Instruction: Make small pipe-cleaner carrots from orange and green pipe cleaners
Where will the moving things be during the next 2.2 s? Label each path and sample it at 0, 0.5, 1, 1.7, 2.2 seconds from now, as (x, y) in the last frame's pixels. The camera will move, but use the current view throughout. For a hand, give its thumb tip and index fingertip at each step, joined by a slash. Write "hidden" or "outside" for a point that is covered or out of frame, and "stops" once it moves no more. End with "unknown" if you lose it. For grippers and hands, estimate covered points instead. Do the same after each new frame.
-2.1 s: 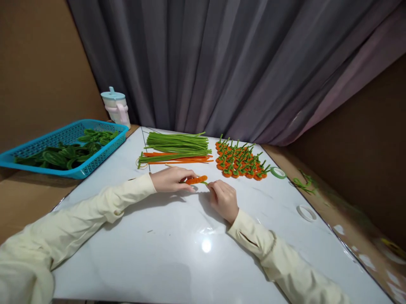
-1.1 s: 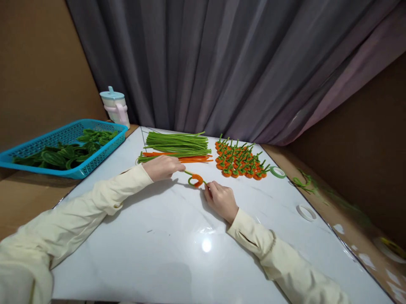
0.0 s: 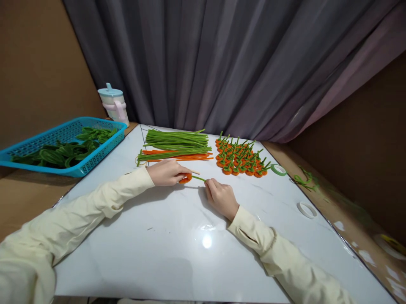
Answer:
orange pipe-cleaner coil with green stem: (187, 177) (187, 176) (193, 184) (188, 185) (192, 184)
left hand: (185, 175)/(191, 178) (187, 176)/(187, 179) (199, 180)/(189, 185) (199, 186)/(188, 186) (198, 177)/(197, 186)
right hand: (208, 184)/(207, 187) (209, 185)/(209, 189) (202, 186)/(198, 180) (206, 188)/(201, 187) (207, 186)/(203, 186)

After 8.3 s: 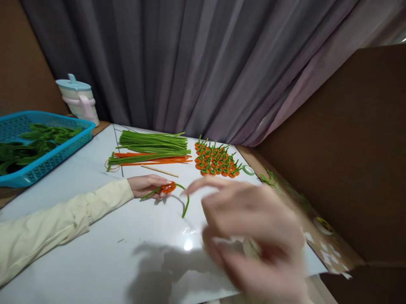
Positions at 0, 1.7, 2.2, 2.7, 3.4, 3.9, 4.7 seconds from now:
orange pipe-cleaner coil with green stem: (169, 187) (170, 187) (170, 188) (171, 189) (174, 178) (174, 180) (172, 182)
right hand: (197, 250)/(205, 259) (174, 200)/(169, 192) (174, 200)/(168, 193) (174, 199)/(170, 193) (177, 189)/(178, 182) (178, 187)/(177, 182) (180, 187)/(177, 187)

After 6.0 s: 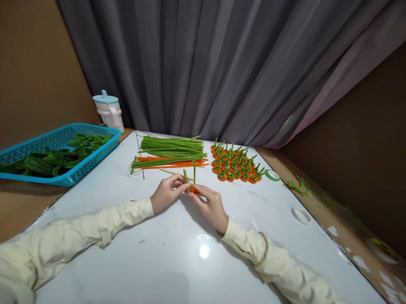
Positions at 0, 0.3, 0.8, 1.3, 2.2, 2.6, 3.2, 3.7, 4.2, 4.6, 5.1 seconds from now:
left hand: (190, 185)/(187, 185) (191, 186)/(187, 188) (193, 183)/(188, 187) (194, 185)/(195, 182) (195, 194)/(199, 192) (193, 196)/(198, 195) (192, 193)/(197, 194) stops
right hand: (191, 193)/(187, 186) (190, 193)/(188, 189) (193, 194)/(190, 187) (194, 189)/(195, 183) (198, 190)/(192, 192) (197, 193)/(190, 195) (195, 197)/(192, 197) (196, 195)/(198, 190) (196, 194)/(191, 196) (195, 193)/(191, 197) (194, 196)/(192, 192)

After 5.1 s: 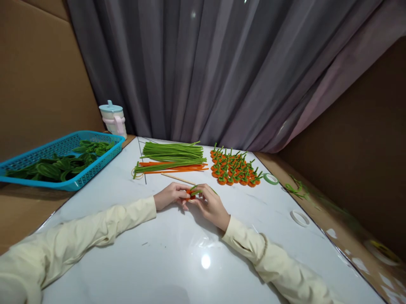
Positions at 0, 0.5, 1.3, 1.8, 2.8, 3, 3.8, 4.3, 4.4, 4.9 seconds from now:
left hand: (193, 196)/(198, 195) (194, 194)/(195, 195) (194, 188)/(191, 199) (195, 191)/(194, 199) (192, 192)/(193, 190) (192, 191)/(193, 190) (192, 192)/(193, 193) (193, 184)/(198, 189) (194, 184)/(199, 191) (195, 188)/(196, 197)

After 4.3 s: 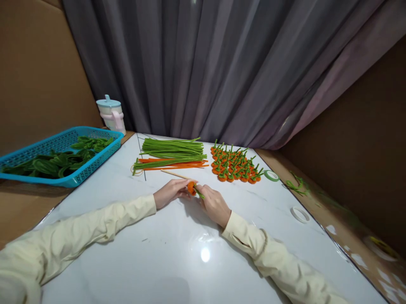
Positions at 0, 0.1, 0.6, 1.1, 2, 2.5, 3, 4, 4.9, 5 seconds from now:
left hand: (193, 180)/(198, 185) (194, 181)/(199, 187) (195, 184)/(196, 194) (194, 183)/(196, 191) (192, 186)/(197, 192) (192, 189)/(199, 187) stops
right hand: (202, 194)/(193, 188) (201, 193)/(193, 186) (198, 193)/(192, 191) (197, 194)/(193, 191) (192, 188)/(196, 200) (193, 193)/(200, 199) (195, 187)/(200, 182) (194, 190)/(192, 196) (192, 196)/(191, 198) (192, 195)/(190, 200)

